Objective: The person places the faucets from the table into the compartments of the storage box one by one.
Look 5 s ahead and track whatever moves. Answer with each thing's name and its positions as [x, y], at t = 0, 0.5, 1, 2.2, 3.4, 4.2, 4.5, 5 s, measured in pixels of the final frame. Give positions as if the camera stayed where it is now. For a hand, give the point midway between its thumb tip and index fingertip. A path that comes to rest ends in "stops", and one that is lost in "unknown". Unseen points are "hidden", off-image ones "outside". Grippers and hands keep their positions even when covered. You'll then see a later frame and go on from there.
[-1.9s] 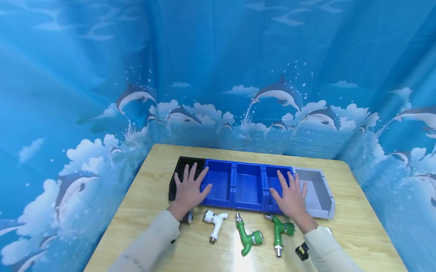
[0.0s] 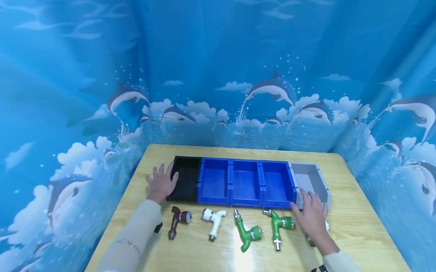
right hand: [296, 196] [305, 205] [309, 211] [308, 217] [305, 232] stops

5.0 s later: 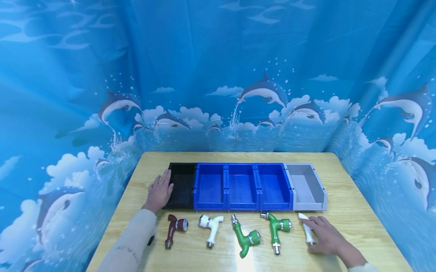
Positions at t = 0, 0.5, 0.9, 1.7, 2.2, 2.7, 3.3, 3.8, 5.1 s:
white plastic faucet: [308, 229] [308, 229] [308, 228] [310, 226] [310, 221] [310, 213] [309, 208] [310, 204] [308, 195]
right hand: [304, 236] [304, 235] [305, 235] [307, 232] [307, 226] [307, 219] [306, 214] [307, 209] [305, 201]

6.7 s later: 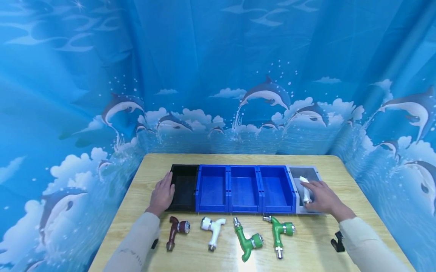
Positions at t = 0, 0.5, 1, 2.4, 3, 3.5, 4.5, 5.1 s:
white plastic faucet: [307, 190] [305, 189] [303, 188] [300, 188] stops

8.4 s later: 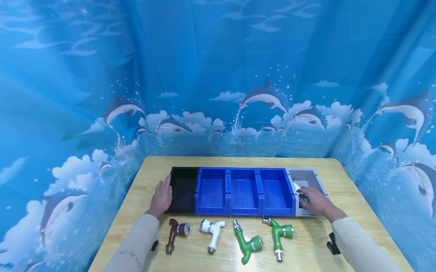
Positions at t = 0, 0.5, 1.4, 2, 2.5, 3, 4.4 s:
right hand: [298, 198] [298, 198] [297, 200] [290, 203] [284, 207] [279, 213] [273, 231]

